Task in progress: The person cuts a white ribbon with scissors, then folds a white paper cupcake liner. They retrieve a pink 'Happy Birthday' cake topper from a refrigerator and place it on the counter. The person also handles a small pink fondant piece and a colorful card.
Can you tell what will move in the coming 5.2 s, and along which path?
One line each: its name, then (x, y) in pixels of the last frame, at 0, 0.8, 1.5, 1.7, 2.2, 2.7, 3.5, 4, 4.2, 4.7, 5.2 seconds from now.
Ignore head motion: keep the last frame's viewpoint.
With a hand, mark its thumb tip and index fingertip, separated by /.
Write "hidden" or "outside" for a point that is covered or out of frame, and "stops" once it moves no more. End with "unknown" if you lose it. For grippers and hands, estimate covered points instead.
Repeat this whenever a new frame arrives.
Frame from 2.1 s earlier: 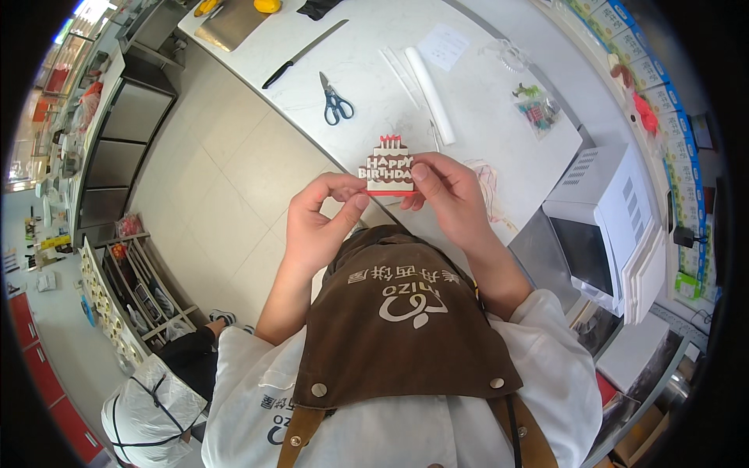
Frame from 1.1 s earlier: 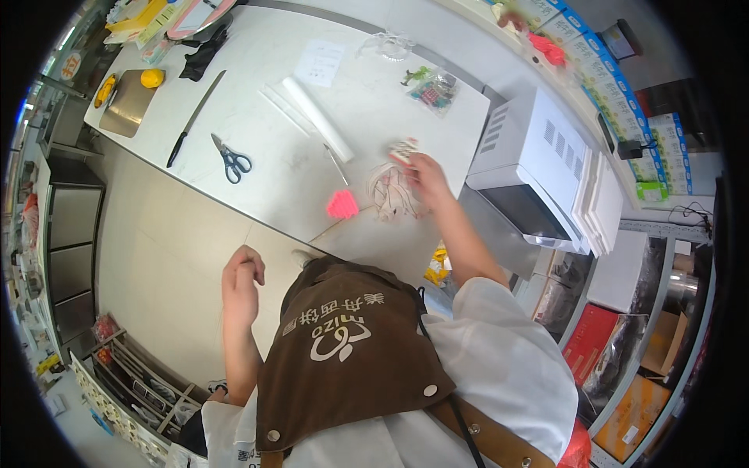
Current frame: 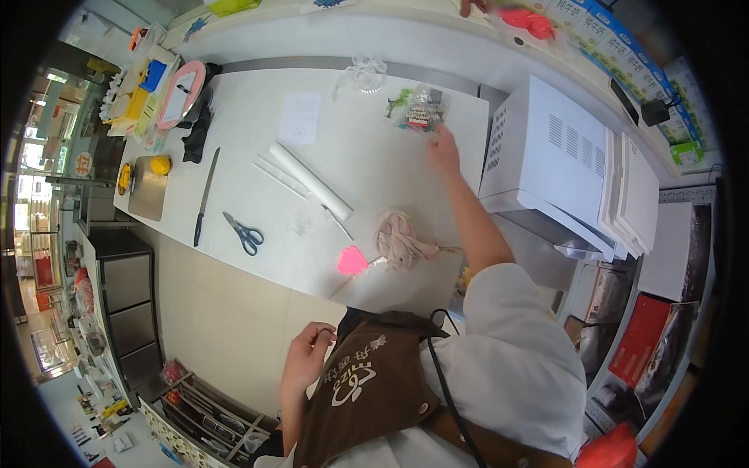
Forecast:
pink silicone mold: (352, 261) (351, 260) (347, 281) (296, 307) (273, 333) (227, 348) (203, 366) (239, 387) (260, 392) (327, 463) outside
left hand: (327, 333)/(334, 334) (313, 348)/(317, 343) (306, 331)/(309, 321) (293, 317)/(289, 314) (271, 338)/(268, 343) (220, 348)/(206, 337) (190, 353)/(190, 342) (213, 374)/(229, 372) (254, 395)/(251, 386) (326, 466)/(325, 462) outside
right hand: (429, 144)/(434, 127) (357, 263)/(356, 242) (346, 286)/(347, 274) (303, 307)/(303, 298) (282, 320)/(274, 312) (244, 340)/(240, 333) (236, 364)/(221, 355) (252, 384)/(238, 371) (270, 396)/(255, 385) (321, 459)/(318, 458) outside

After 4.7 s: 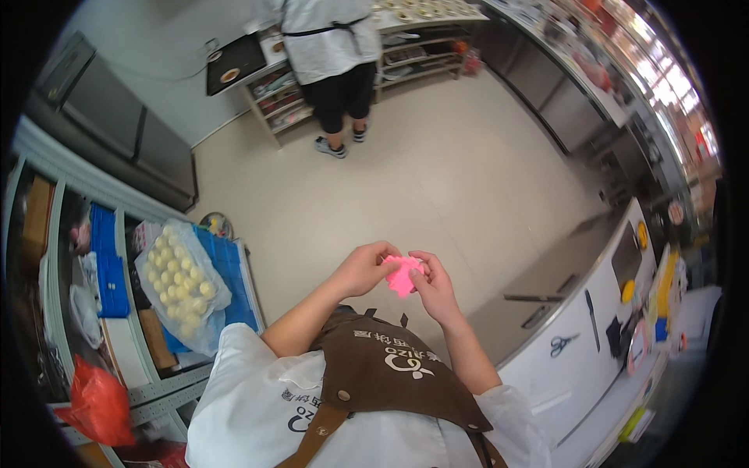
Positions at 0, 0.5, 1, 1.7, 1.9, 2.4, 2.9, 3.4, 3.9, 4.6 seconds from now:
pink silicone mold: (404, 274) (262, 189) (275, 156) (283, 131) (280, 119) (280, 119) (280, 119) hidden hidden hidden
left hand: (397, 263)/(396, 257) (243, 196)/(249, 191) (266, 245)/(266, 248) (279, 226)/(270, 227) (279, 221)/(271, 223) (276, 224)/(271, 224) (245, 224)/(245, 226) (393, 211)/(393, 213) (440, 244)/(437, 243) (358, 370)/(360, 363)
right hand: (412, 271)/(410, 258) (271, 177)/(273, 177) (281, 154)/(283, 156) (290, 128)/(289, 129) (299, 133)/(307, 131) (299, 196)/(300, 199) (352, 212)/(351, 215) (372, 351)/(378, 347) (342, 339)/(348, 339) (266, 408)/(270, 410)

